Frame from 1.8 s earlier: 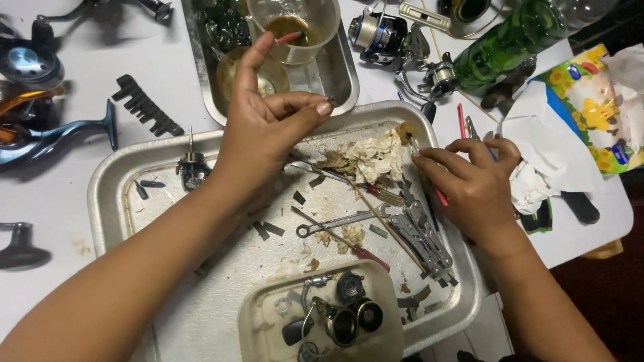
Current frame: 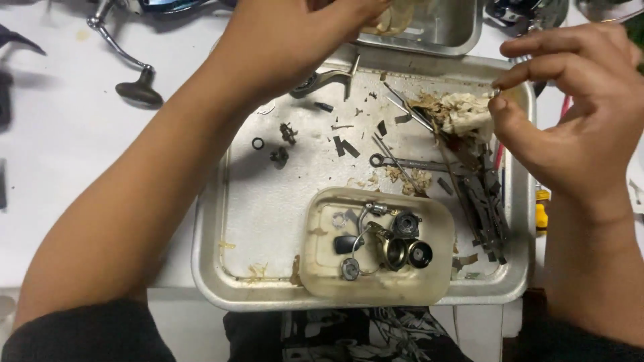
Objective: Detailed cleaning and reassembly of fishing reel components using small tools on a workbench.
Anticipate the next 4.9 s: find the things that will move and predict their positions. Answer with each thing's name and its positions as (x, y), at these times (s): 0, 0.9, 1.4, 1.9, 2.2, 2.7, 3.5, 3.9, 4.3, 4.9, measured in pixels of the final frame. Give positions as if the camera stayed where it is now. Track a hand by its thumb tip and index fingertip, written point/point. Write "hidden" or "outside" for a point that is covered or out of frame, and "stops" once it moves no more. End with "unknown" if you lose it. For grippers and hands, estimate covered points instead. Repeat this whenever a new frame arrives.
crumpled white tissue: (465, 113) (489, 123) (556, 44) (264, 177) (274, 181) (265, 194) stops
small metal ball bearing: (496, 93) (633, 80) outside hidden hidden hidden (259, 165) stops
left hand: outside/(355, 13) (476, 134)/(512, 108) (552, 28)/(576, 19) (244, 205)/(261, 188) (259, 214)/(264, 199) (261, 214)/(247, 203) (221, 194)/(213, 172) (195, 33)/(193, 32) (211, 4)/outside (203, 20)/outside
right hand: (496, 89)/(505, 87) outside/(643, 75) outside (568, 92)/(570, 79) (426, 118)/(430, 97) (263, 178)/(260, 158) (260, 180)/(249, 155) (282, 168)/(276, 138) (277, 176)/(278, 142) (291, 161)/(285, 129)

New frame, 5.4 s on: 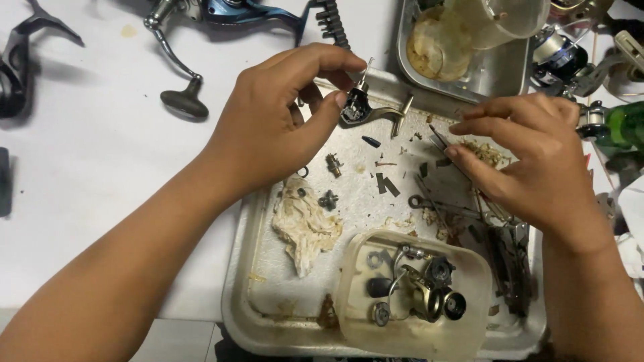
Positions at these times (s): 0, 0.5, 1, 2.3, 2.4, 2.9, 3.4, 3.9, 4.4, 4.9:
brown-stained tissue scrap: (487, 154) (487, 154) (487, 154) (487, 154) (487, 154) (487, 154) (467, 155) (545, 124) (512, 129) hidden
left hand: (338, 95)/(360, 68) (328, 137)/(349, 123) (321, 126)/(339, 106) (333, 96)/(343, 80) (333, 92)/(344, 72) (391, 52)/(395, 24) (420, 69)/(433, 46) (465, 98)/(481, 57) (532, 136)/(541, 117) (440, 166)/(461, 152)
right hand: (451, 154)/(461, 132) (513, 157)/(527, 140) (525, 150)/(538, 138) (532, 162)/(548, 151) (531, 163)/(546, 149) (545, 159)/(558, 146) (481, 176)/(484, 153) (556, 136)/(566, 138) (542, 133)/(554, 133) (553, 17)/outside

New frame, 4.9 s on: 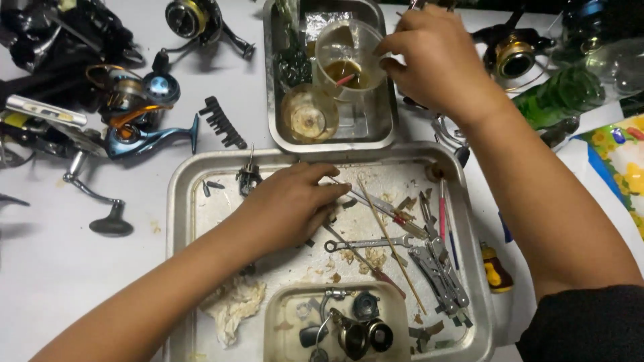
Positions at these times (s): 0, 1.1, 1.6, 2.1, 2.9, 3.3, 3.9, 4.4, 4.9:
small metal ball bearing: hidden hidden hidden hidden (348, 74) (335, 85) (334, 98) (338, 93) (344, 86)
left hand: (330, 209)/(346, 192) (256, 191)/(265, 177) (251, 188)/(262, 173) (268, 162)/(278, 144) (346, 78)/(351, 78) (335, 88)/(341, 92) (336, 103)/(339, 106) (339, 97)/(340, 105) (332, 86)/(343, 88)
right hand: (388, 65)/(378, 53) (352, 62)/(353, 60) (352, 68)/(364, 66) (353, 51)/(357, 57) (351, 83)/(349, 63) (334, 90)/(337, 74) (333, 108)/(332, 89) (332, 102)/(340, 88) (349, 90)/(349, 83)

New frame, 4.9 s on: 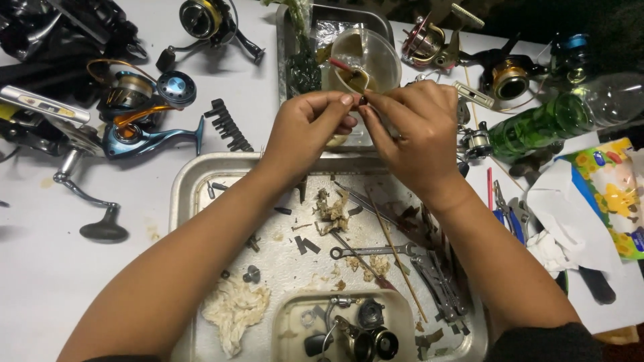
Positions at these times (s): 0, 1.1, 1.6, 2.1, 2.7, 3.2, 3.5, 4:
small metal ball bearing: (362, 101) (385, 103) (390, 111) (394, 116) (393, 122) (406, 124) (410, 131) (402, 136)
left hand: (352, 100)/(361, 102) (372, 128)/(385, 106) (374, 127)/(388, 114) (380, 129)/(393, 118) (381, 130)/(394, 119) (389, 146)/(404, 126) (394, 156)/(407, 133) (393, 142)/(407, 134)
right hand: (366, 105)/(368, 98) (386, 103)/(378, 105) (386, 121)/(398, 102) (391, 120)/(395, 111) (388, 127)/(397, 124) (400, 134)/(405, 131) (406, 140)/(412, 134) (397, 138)/(408, 140)

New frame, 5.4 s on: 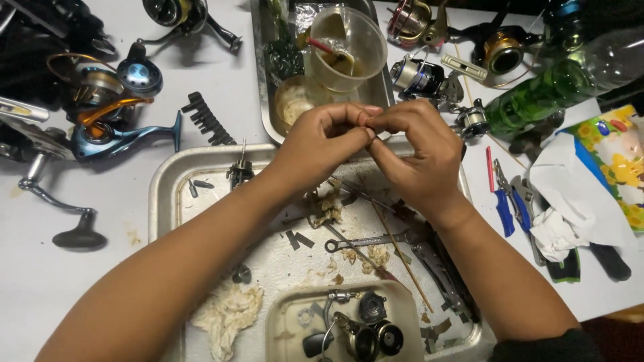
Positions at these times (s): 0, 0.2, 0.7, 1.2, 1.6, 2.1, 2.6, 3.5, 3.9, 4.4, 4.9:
small metal ball bearing: (373, 132) (375, 125) (386, 116) (393, 113) (393, 111) (402, 118) (402, 112) (389, 139) (385, 145) (381, 150) (381, 157)
left hand: (372, 139)/(377, 135) (376, 132)/(381, 133) (372, 117)/(385, 116) (381, 129)/(396, 113) (382, 133)/(396, 110) (391, 144)/(408, 118) (392, 145)/(411, 112) (386, 144)/(385, 140) (382, 156)/(386, 148) (372, 167)/(374, 159) (376, 163)/(382, 157)
right hand: (365, 125)/(367, 121) (370, 125)/(376, 116) (385, 119)/(388, 112) (393, 119)/(395, 108) (393, 120)/(397, 109) (402, 124)/(405, 130) (409, 110)/(406, 121) (378, 133)/(384, 127) (376, 141)/(381, 141) (372, 149)/(377, 144) (372, 158)/(386, 154)

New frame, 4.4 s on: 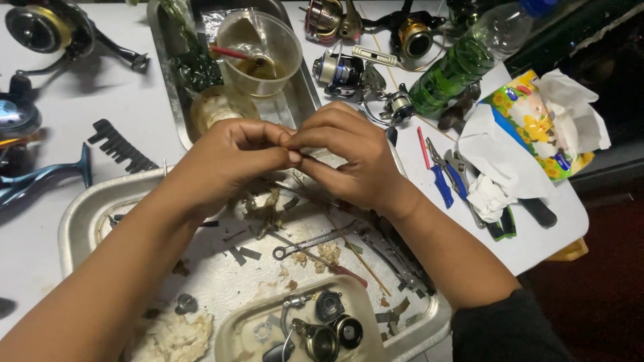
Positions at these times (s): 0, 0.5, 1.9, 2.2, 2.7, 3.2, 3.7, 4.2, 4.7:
small metal ball bearing: (297, 152) (299, 158) (297, 156) (300, 156) (298, 151) (298, 154) (286, 203) (277, 204) (245, 182)
left hand: (294, 170)/(295, 162) (299, 165)/(303, 158) (300, 165)/(297, 156) (304, 166)/(304, 162) (305, 160)/(296, 158) (299, 164)/(296, 151) (283, 211)/(285, 207) (275, 217)/(272, 207) (247, 194)/(248, 177)
right hand: (284, 153)/(287, 147) (288, 162)/(299, 156) (288, 161)/(290, 150) (287, 159)/(314, 159) (293, 160)/(292, 138) (528, 118)/(530, 86) (390, 198)/(382, 192) (375, 191)/(370, 177) (347, 219)/(338, 210)

